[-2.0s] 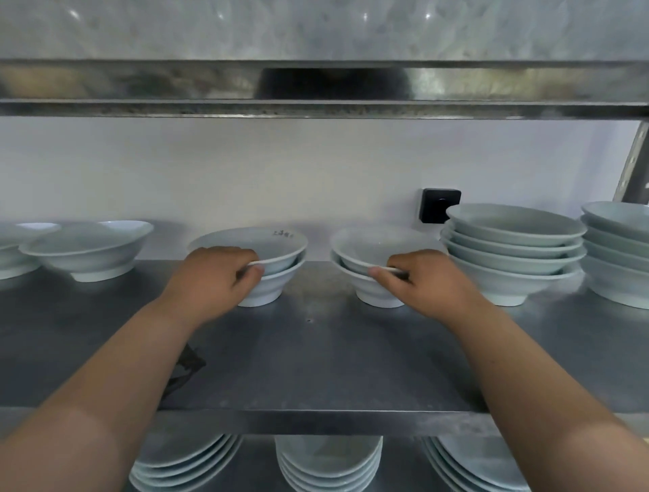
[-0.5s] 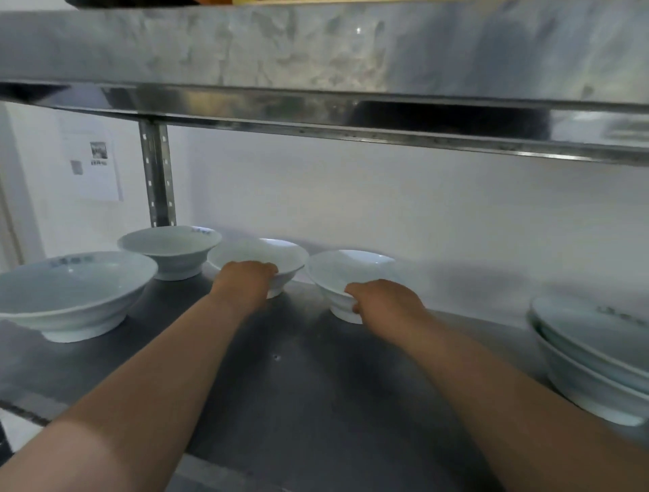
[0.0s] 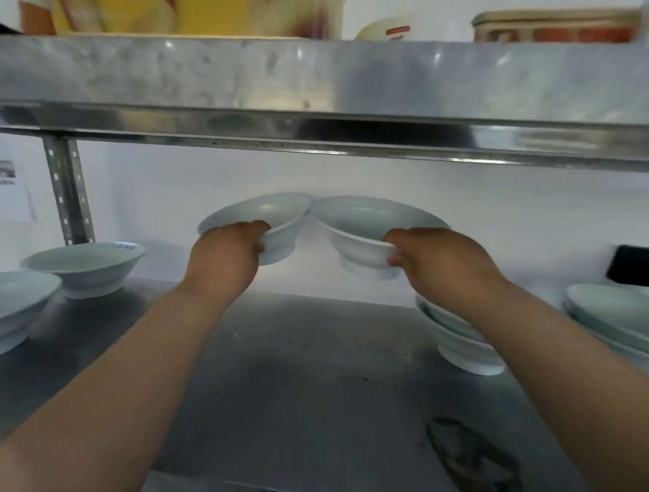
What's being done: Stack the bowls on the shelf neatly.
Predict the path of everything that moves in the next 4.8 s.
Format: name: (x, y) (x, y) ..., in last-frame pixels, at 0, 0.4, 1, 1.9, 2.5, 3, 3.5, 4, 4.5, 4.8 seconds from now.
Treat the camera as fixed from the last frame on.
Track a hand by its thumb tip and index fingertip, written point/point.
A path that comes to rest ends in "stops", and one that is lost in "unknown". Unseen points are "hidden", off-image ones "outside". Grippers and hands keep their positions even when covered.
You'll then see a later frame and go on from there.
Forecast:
white ceramic bowl: (262, 225) (527, 247) (632, 326) outside outside outside outside outside (585, 316) (540, 305)
white ceramic bowl: (373, 232) (637, 244) outside outside outside outside outside outside outside outside
pair of nested white bowls: (464, 337) (464, 337) (464, 337) (464, 337) (464, 337) (464, 337) (464, 337) (464, 337) (499, 340) (497, 338)
pair of nested white bowls: (613, 323) (613, 323) (613, 323) outside (634, 284) outside outside outside outside outside
left hand: (257, 240)/(265, 230) (448, 258)/(453, 246) (501, 314)/(505, 309) outside (643, 310)/(634, 295) outside outside (644, 343)/outside (553, 353)/(512, 318) (544, 351)/(511, 323)
right hand: (390, 255)/(386, 250) outside/(633, 263) outside outside outside outside outside outside outside outside

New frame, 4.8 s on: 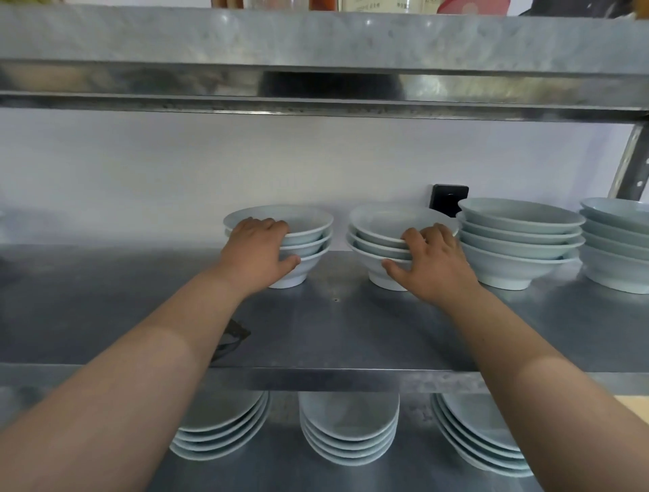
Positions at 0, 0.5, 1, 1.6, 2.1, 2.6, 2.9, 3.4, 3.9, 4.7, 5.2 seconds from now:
white ceramic bowl: (284, 222) (268, 228) (268, 228) (268, 228) (268, 228) (268, 228) (268, 228) (268, 228) (268, 228) (268, 228) (276, 237)
white bowl with lettering: hidden outside outside outside outside (110, 181) (231, 161) (292, 208) (290, 213) (290, 214) (277, 215)
white bowl with lettering: hidden outside outside outside outside (209, 173) (337, 163) (407, 209) (397, 218) stops
pair of nested white bowls: (296, 260) (281, 265) stops
pair of nested white bowls: (396, 230) (381, 241) stops
left hand: (296, 258)/(281, 242) (165, 227)/(163, 201) outside outside outside (82, 200)/(91, 181) (208, 180)/(214, 172) (273, 221)/(285, 213) (271, 223)/(275, 232) (278, 222)/(281, 225) (230, 226)/(238, 224)
right hand: (387, 261)/(409, 244) (221, 226)/(224, 194) outside outside (15, 234)/(6, 236) (224, 191)/(220, 186) (362, 186)/(354, 179) (437, 226)/(430, 227) (417, 229)/(405, 222) (379, 239)/(381, 216) (289, 259)/(309, 239)

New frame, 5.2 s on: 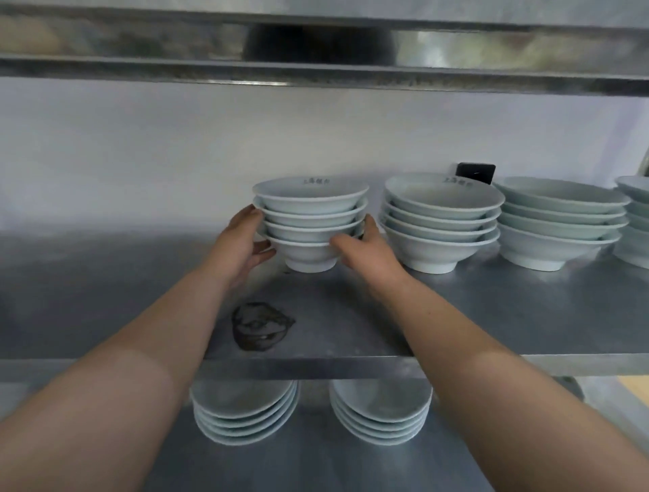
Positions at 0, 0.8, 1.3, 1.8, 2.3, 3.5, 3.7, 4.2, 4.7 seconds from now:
white ceramic bowl: (310, 218) (263, 228) (260, 226) (246, 221) stops
white ceramic bowl: (436, 254) (436, 254) (436, 254) (436, 254) (449, 255) (410, 268) (408, 266) (410, 265) (461, 263)
white bowl with lettering: (310, 195) (255, 199) (255, 198) (244, 196) stops
white bowl with lettering: (443, 195) (443, 195) (443, 195) (443, 195) (450, 194) (409, 200) (408, 199) (412, 199) (419, 199)
pair of nested white bowls: (310, 246) (256, 256) (255, 254) (250, 251) stops
pair of nested white bowls: (441, 227) (441, 227) (441, 227) (441, 227) (453, 229) (411, 240) (408, 238) (411, 237) (441, 236)
left hand: (263, 207)/(268, 204) (206, 237)/(193, 203) (207, 242)/(196, 204) (193, 240)/(187, 216) (417, 214)/(425, 207) (380, 248)/(351, 227) (375, 247)/(345, 225) (383, 243)/(349, 223) (478, 236)/(466, 202)
right hand: (331, 241)/(347, 220) (273, 246)/(299, 215) (269, 247)/(305, 219) (289, 252)/(310, 224) (495, 230)/(500, 212) (462, 252)/(469, 224) (460, 252)/(467, 223) (462, 249)/(470, 222) (574, 242)/(568, 222)

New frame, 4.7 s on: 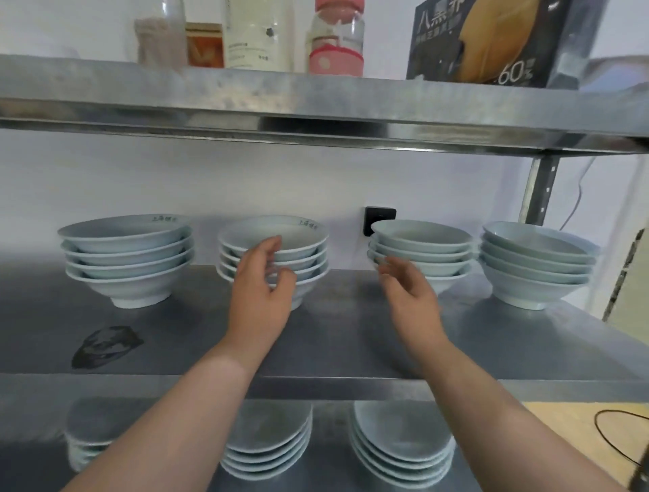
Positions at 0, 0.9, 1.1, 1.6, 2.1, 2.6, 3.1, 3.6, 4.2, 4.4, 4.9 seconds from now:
stack of four white bowls: (421, 253) (418, 261) (416, 264) (418, 265) (416, 263) (422, 265) (418, 264) (429, 264) stops
stack of four white bowls: (535, 264) (535, 264) (535, 264) (535, 264) (535, 264) (535, 264) (535, 264) (535, 264) (522, 264) (520, 264) (529, 270)
left hand: (284, 268)/(282, 239) (397, 269)/(386, 257) (387, 271)/(386, 264) (375, 273)/(379, 265) (386, 273)/(372, 255) (392, 275)/(384, 260) (388, 277)/(388, 260) (440, 269)/(428, 246) (546, 274)/(498, 257) (534, 276)/(504, 259) (520, 278)/(511, 277)
right hand: (385, 276)/(384, 259) (466, 277)/(456, 266) (470, 281)/(462, 280) (474, 279)/(467, 284) (468, 280)/(462, 269) (479, 275)/(461, 270) (470, 276)/(461, 264) (554, 281)/(550, 267) (598, 273)/(600, 266) (590, 276)/(579, 268) (614, 282)/(605, 281)

